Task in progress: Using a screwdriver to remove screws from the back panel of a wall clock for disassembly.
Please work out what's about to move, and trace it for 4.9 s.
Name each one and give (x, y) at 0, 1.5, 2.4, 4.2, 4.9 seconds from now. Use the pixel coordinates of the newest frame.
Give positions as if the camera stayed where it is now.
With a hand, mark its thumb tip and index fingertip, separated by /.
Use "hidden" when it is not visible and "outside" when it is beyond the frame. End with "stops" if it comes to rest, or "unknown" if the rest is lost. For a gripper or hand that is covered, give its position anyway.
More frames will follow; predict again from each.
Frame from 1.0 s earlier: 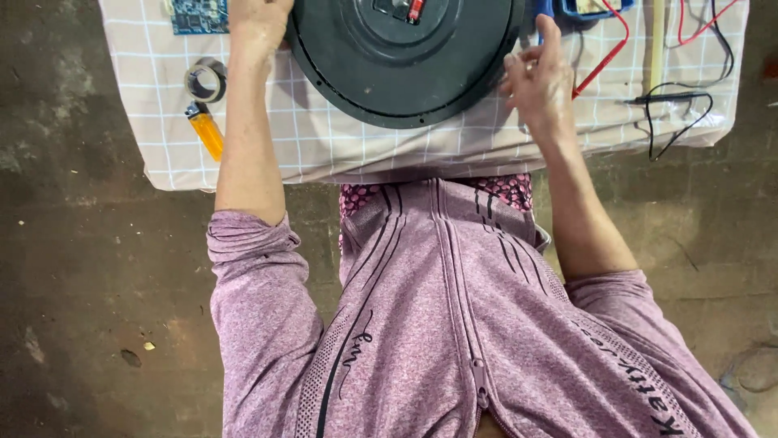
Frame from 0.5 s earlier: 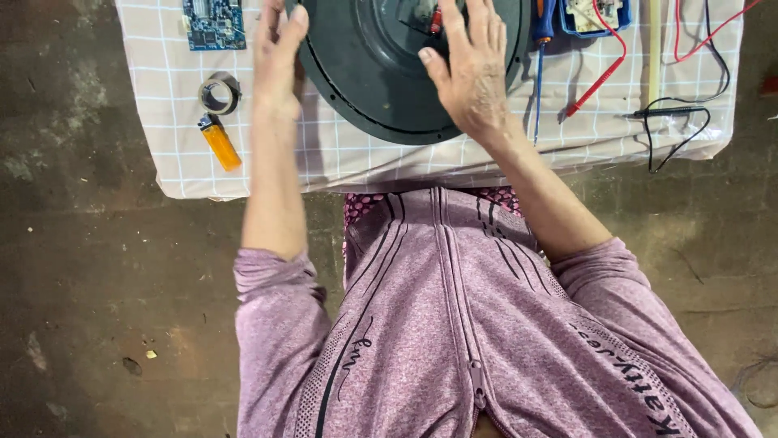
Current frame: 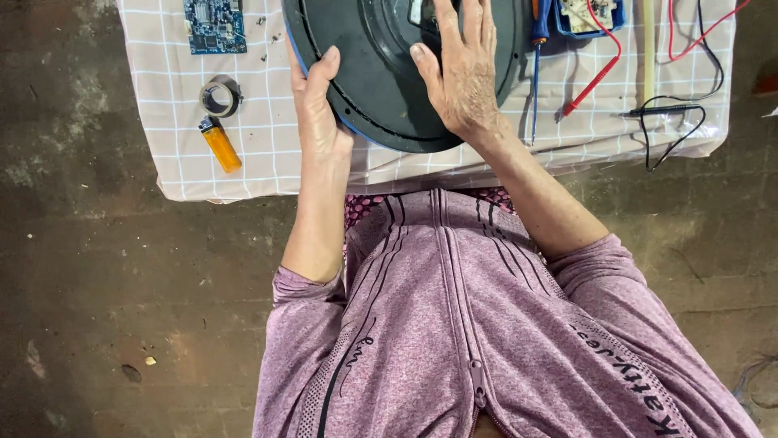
round blue wall clock with black back: (407, 44) (526, 54) (539, 97) (409, 92) (401, 90)
left hand: (335, 54)/(306, 20) (584, 95)/(605, 47) (675, 134)/(697, 141) (329, 62)/(306, 50) (313, 74)/(317, 61)
right hand: (419, 42)/outside (502, 39)/(521, 29) (556, 90)/(542, 88) unknown

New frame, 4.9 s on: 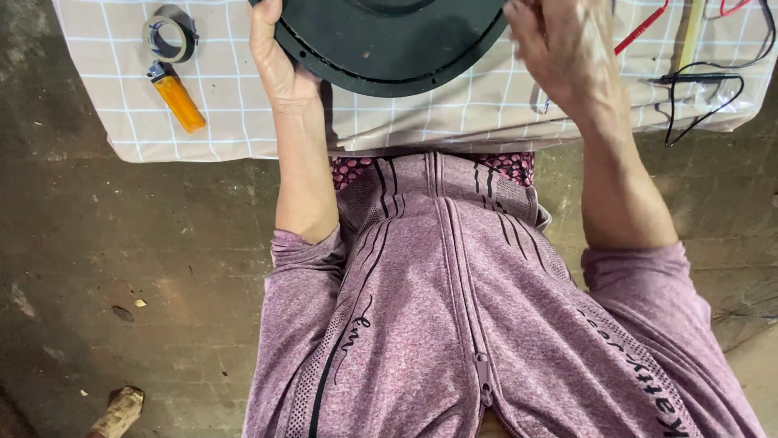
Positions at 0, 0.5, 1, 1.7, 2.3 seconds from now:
round blue wall clock with black back: (389, 27) (380, 38) (387, 53) (380, 36) outside
right hand: (514, 0)/(522, 23) (533, 47)/(512, 35) (554, 80)/(543, 55) (516, 85)/(499, 81) (492, 75)/(475, 92)

